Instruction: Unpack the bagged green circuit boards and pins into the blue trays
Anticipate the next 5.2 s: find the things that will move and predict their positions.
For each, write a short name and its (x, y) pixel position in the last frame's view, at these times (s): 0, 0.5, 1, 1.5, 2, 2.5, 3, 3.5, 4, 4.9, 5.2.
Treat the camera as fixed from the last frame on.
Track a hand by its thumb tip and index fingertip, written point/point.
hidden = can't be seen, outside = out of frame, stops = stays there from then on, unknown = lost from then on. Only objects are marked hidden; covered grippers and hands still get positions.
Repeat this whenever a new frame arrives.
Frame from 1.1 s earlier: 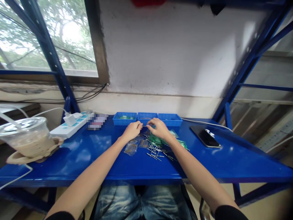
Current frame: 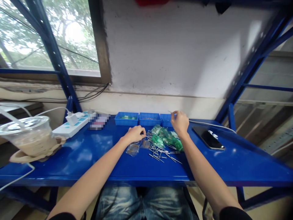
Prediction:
thin metal pin: hidden hidden hidden hidden hidden hidden hidden (147, 128) (147, 127) (169, 120) hidden
left hand: (145, 136)/(145, 136) (145, 127)/(145, 129) (145, 126)/(145, 130) (146, 125)/(147, 127) (149, 136)/(148, 138) (144, 126)/(144, 130) (149, 137)/(150, 137) (145, 128)/(145, 130) (146, 128)/(144, 132) (147, 140)/(147, 141) (146, 132)/(145, 133)
right hand: (172, 115)/(172, 115) (149, 127)/(149, 127) (148, 127)/(148, 129) (150, 125)/(150, 126) (168, 118)/(169, 116) (150, 128)/(150, 129) (168, 117)/(170, 115) (149, 128)/(149, 129) (149, 128)/(149, 130) (174, 116)/(175, 115) (155, 123)/(156, 122)

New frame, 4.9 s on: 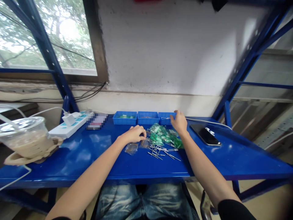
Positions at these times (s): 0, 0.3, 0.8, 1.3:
thin metal pin: hidden (146, 131) (146, 123) (163, 111)
left hand: (145, 139)/(145, 139) (144, 130)/(143, 132) (144, 123)/(144, 124) (145, 138)/(147, 138)
right hand: (172, 115)/(173, 113) (154, 121)/(154, 120) (148, 124)/(148, 125) (166, 112)/(165, 114)

